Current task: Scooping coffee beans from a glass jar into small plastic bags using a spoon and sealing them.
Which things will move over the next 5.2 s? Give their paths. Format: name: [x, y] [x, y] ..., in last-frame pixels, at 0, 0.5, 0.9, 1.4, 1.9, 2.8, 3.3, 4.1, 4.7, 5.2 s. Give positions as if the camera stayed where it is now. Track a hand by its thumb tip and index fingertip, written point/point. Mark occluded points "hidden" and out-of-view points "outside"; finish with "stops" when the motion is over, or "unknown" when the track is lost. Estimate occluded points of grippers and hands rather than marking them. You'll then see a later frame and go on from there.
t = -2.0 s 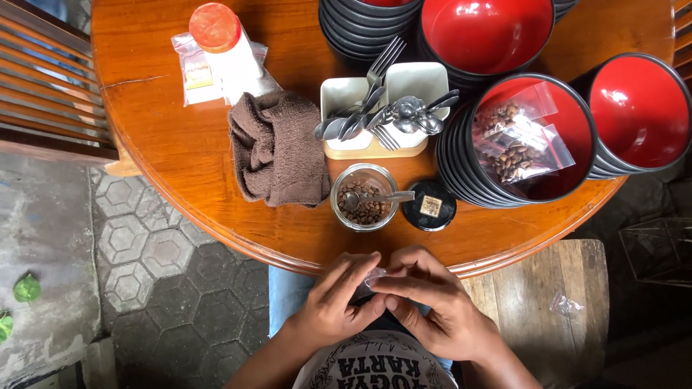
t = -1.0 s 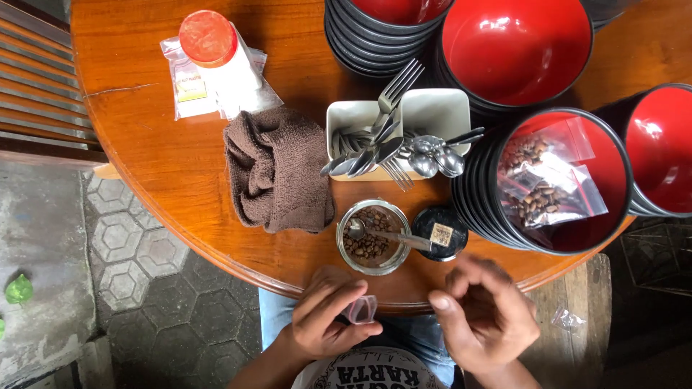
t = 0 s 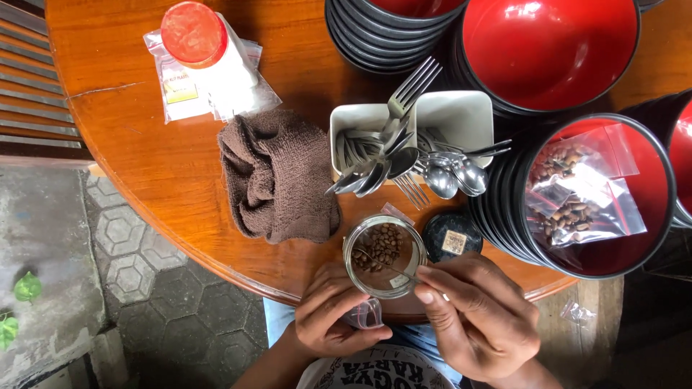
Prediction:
small clear zip bag: [364, 314] [365, 311] [347, 311] [340, 302] [350, 305] [350, 311] [364, 313] [367, 318] [350, 314] [361, 310]
long metal spoon: [409, 277] [450, 269] [469, 269] [492, 278] [462, 311] [410, 268] [400, 266] [445, 263] [485, 265] [512, 289]
left hand: [394, 330]/[368, 294] [392, 328]/[369, 286] [374, 333]/[351, 279] [370, 317]/[342, 270] [387, 314]/[351, 277] [375, 329]/[353, 284] [388, 329]/[370, 292] [391, 334]/[372, 293] [376, 334]/[353, 283] [390, 322]/[356, 285]
right hand: [420, 291]/[423, 274] [512, 268]/[512, 278] [548, 278]/[532, 282] [590, 293]/[574, 305] [538, 319]/[536, 316] [421, 318]/[424, 313] [421, 285]/[423, 272] [520, 266]/[509, 267] [582, 286]/[562, 294] [629, 311]/[604, 324]

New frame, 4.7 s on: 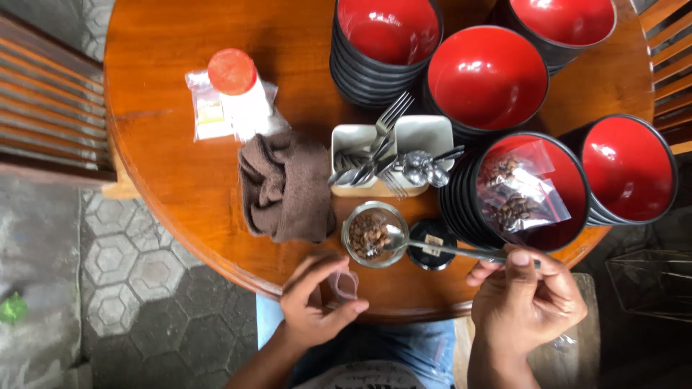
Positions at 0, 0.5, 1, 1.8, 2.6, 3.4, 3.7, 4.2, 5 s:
small clear zip bag: [343, 286] [353, 272] [358, 269] [342, 272] [345, 259] [342, 264] [342, 261] [348, 259] [330, 267]
long metal spoon: [454, 251] [476, 269] [416, 305] [393, 239] [463, 254] [486, 272] [491, 275] [468, 266] [417, 236]
left hand: [365, 303]/[346, 261] [376, 287]/[350, 247] [378, 276]/[354, 244] [362, 290]/[342, 252] [367, 275]/[344, 231] [366, 283]/[342, 234] [366, 282]/[342, 231] [371, 275]/[344, 230] [347, 289]/[330, 243]
right hand: [525, 254]/[513, 266] [558, 269]/[544, 284] [470, 336]/[476, 343] [401, 247]/[401, 237] [528, 251]/[520, 257] [574, 262]/[558, 269] [580, 263]/[572, 274] [541, 254]/[532, 258] [442, 297]/[434, 263]

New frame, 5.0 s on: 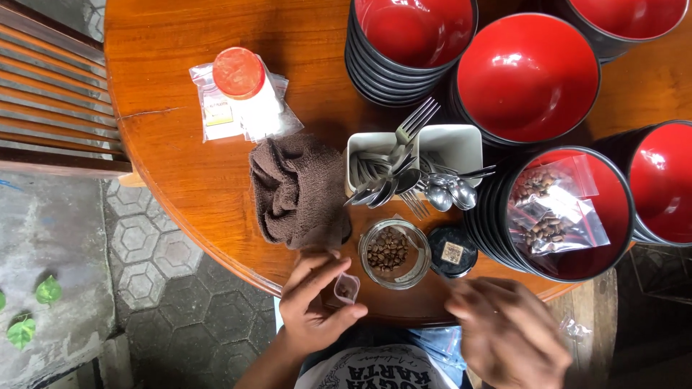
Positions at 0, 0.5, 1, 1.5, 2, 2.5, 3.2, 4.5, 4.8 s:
small clear zip bag: [346, 289] [362, 303] [368, 300] [357, 296] [357, 287] [353, 282] [365, 297] [357, 289] [362, 294]
long metal spoon: [438, 270] [403, 263] [427, 267] [455, 274] [477, 294] [455, 317] [410, 257] [477, 289] [447, 321]
left hand: [363, 313]/[346, 262] [379, 328]/[369, 281] [387, 321]/[373, 282] [376, 317]/[360, 271] [381, 300]/[355, 261] [376, 296]/[349, 257] [383, 316]/[371, 280] [382, 305]/[355, 263] [387, 308]/[358, 270]
right hand: [464, 344]/[456, 301] [410, 284]/[413, 268] [451, 276]/[452, 269] [515, 270]/[511, 276] [563, 295]/[543, 303] [506, 343]/[515, 348] [424, 260]/[428, 255] [559, 289]/[548, 291] [515, 349]/[497, 350]

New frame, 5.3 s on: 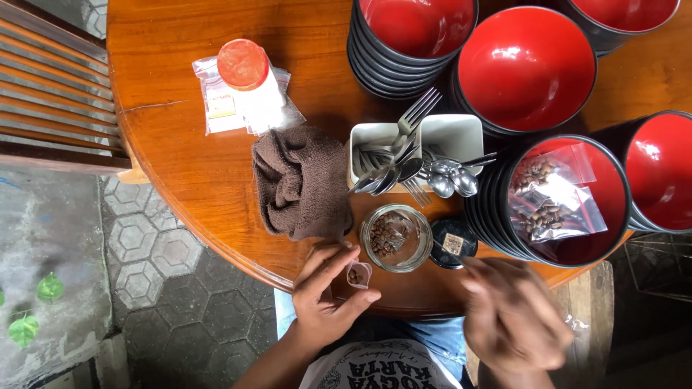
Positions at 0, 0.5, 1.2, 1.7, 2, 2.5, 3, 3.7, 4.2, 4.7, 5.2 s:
small clear zip bag: [358, 276] [365, 273] [360, 274] [366, 278] [363, 274] [368, 281] [362, 275] [362, 273] [335, 266] [347, 323] outside
long metal spoon: [446, 250] [421, 241] [465, 261] [459, 300] [462, 309] [419, 260] [467, 267] [455, 292] [434, 254] [413, 251] [413, 251]
left hand: [378, 291]/[359, 246] [382, 292]/[361, 242] [381, 294]/[356, 244] [386, 297]/[362, 247] [386, 289]/[362, 247] [388, 300]/[368, 254] [380, 295]/[361, 246] [383, 290]/[361, 245] [323, 273]/[340, 239] [326, 333]/[347, 319] [377, 384]/[384, 373]
right hand: [459, 281]/[464, 268] [431, 251]/[436, 238] [530, 258]/[527, 263] [540, 321]/[520, 313] [540, 362]/[542, 332] [441, 277]/[441, 259] [534, 262]/[526, 267] [529, 312]/[517, 299] [457, 278]/[464, 267] [421, 358]/[433, 342] outside

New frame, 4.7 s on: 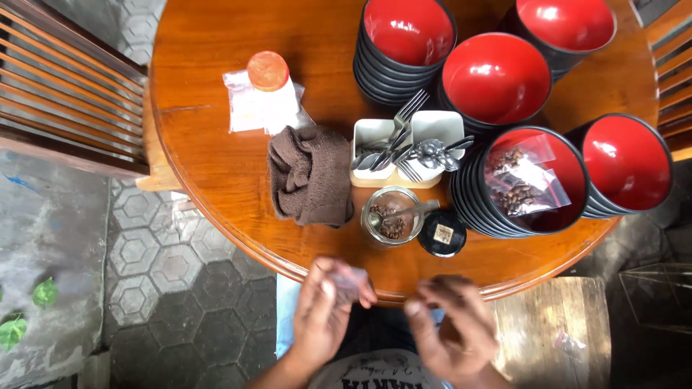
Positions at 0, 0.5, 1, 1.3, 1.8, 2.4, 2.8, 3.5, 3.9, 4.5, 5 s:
small clear zip bag: [346, 281] [382, 343] [391, 307] [394, 291] [417, 279] [508, 231] [521, 187] stops
left hand: [328, 283]/[346, 278] [372, 336]/[379, 335] [399, 310]/[404, 305] [407, 297]/[408, 293] [416, 281]/[414, 275] [414, 284]/[414, 277] [417, 288]/[418, 281] [420, 292]/[420, 278] [378, 280]/[382, 273] [313, 189]/[298, 164] [269, 200]/[259, 174]
right hand: [412, 303]/[423, 288] [393, 358]/[389, 348] [411, 317]/[402, 312] [411, 298]/[412, 297] [442, 281]/[438, 281] [549, 241]/[542, 238] [575, 175]/[578, 172] [511, 244]/[514, 239] [430, 251]/[428, 248] [326, 278]/[324, 262] [308, 259]/[301, 240]

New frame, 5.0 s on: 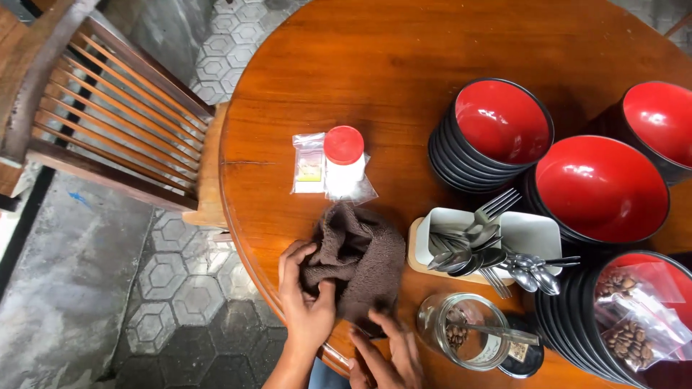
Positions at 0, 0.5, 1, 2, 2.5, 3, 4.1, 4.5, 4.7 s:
brown towel: [355, 263] [336, 258] [365, 247] stops
pack of empty zip bags: [308, 164] [308, 164] [310, 160] [354, 335] [401, 361] [401, 360] [406, 370] stops
left hand: [322, 279]/[316, 250] [332, 273]/[319, 247] [328, 187]/[318, 168] [320, 342]/[311, 356] [392, 382]/[399, 322] [388, 375]/[399, 338] outside/[405, 356] outside/[403, 349] [410, 388]/[401, 347]
right hand: [355, 356]/[351, 332] [351, 358]/[348, 347] [343, 365]/[338, 341] outside/[396, 372] outside/[429, 367] outside/[424, 379] [408, 369]/[414, 377] [422, 371]/[422, 374] [422, 375]/[425, 375]

